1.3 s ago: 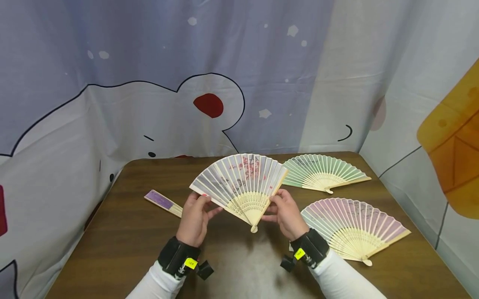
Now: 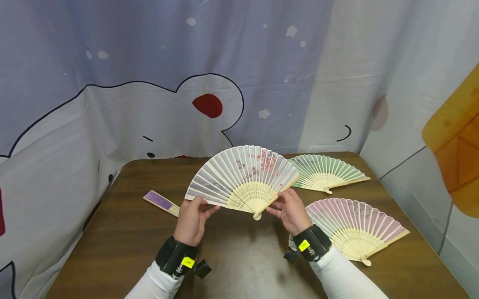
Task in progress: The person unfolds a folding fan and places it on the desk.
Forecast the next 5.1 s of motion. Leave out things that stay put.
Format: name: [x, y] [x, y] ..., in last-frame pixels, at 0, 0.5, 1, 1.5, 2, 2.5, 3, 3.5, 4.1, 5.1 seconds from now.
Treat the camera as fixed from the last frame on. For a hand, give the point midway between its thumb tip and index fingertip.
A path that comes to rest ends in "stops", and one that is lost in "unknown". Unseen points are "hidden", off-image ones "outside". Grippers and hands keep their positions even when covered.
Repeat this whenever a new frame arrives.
white folding fan with red flowers: [245, 179] [249, 175] [251, 174] [250, 175] [236, 177] [227, 177] [223, 177] stops
left hand: [206, 194] [207, 193] [202, 191] [205, 200] [194, 198] [186, 197] [184, 199] [183, 197] [177, 188] [168, 208]
right hand: [275, 190] [278, 188] [281, 188] [278, 187] [260, 183] [250, 181] [244, 181] [243, 181] [242, 179] [181, 211]

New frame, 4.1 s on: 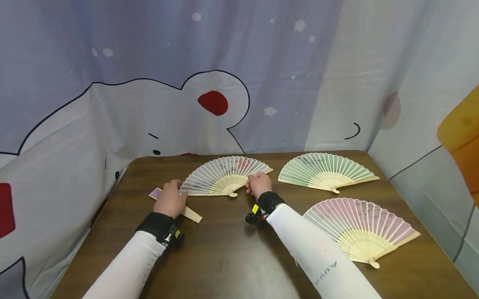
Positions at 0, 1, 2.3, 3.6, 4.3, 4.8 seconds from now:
purple folding fan: [156, 194] [174, 205] [204, 204] [256, 211] stops
left hand: [182, 186] [173, 206] [200, 206] [250, 213] [252, 214] [248, 213]
right hand: [247, 178] [186, 209] [212, 216] [257, 222] stops

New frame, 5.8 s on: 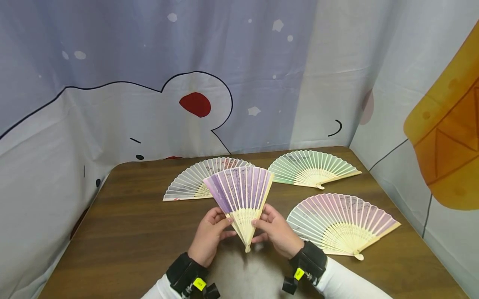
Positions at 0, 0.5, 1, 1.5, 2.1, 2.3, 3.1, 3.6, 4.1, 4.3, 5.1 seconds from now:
purple folding fan: [242, 203] [242, 200] [243, 197] [243, 194] [245, 190] [246, 188] [251, 181] [253, 178] [250, 179] [243, 186] [222, 228]
left hand: [230, 212] [225, 209] [222, 207] [218, 203] [211, 201] [210, 201] [207, 199] [201, 200] [198, 209] [196, 221] [166, 264]
right hand: [248, 214] [251, 211] [255, 208] [258, 204] [265, 198] [267, 198] [275, 193] [277, 192] [274, 194] [270, 200] [250, 230]

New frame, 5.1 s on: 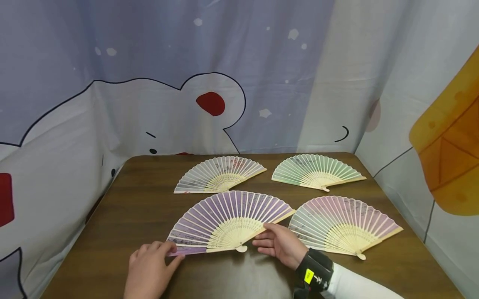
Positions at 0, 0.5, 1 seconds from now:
purple folding fan: [231, 221] [227, 230] [226, 231]
left hand: [179, 251] [175, 260] [174, 259]
right hand: [258, 225] [253, 236] [253, 240]

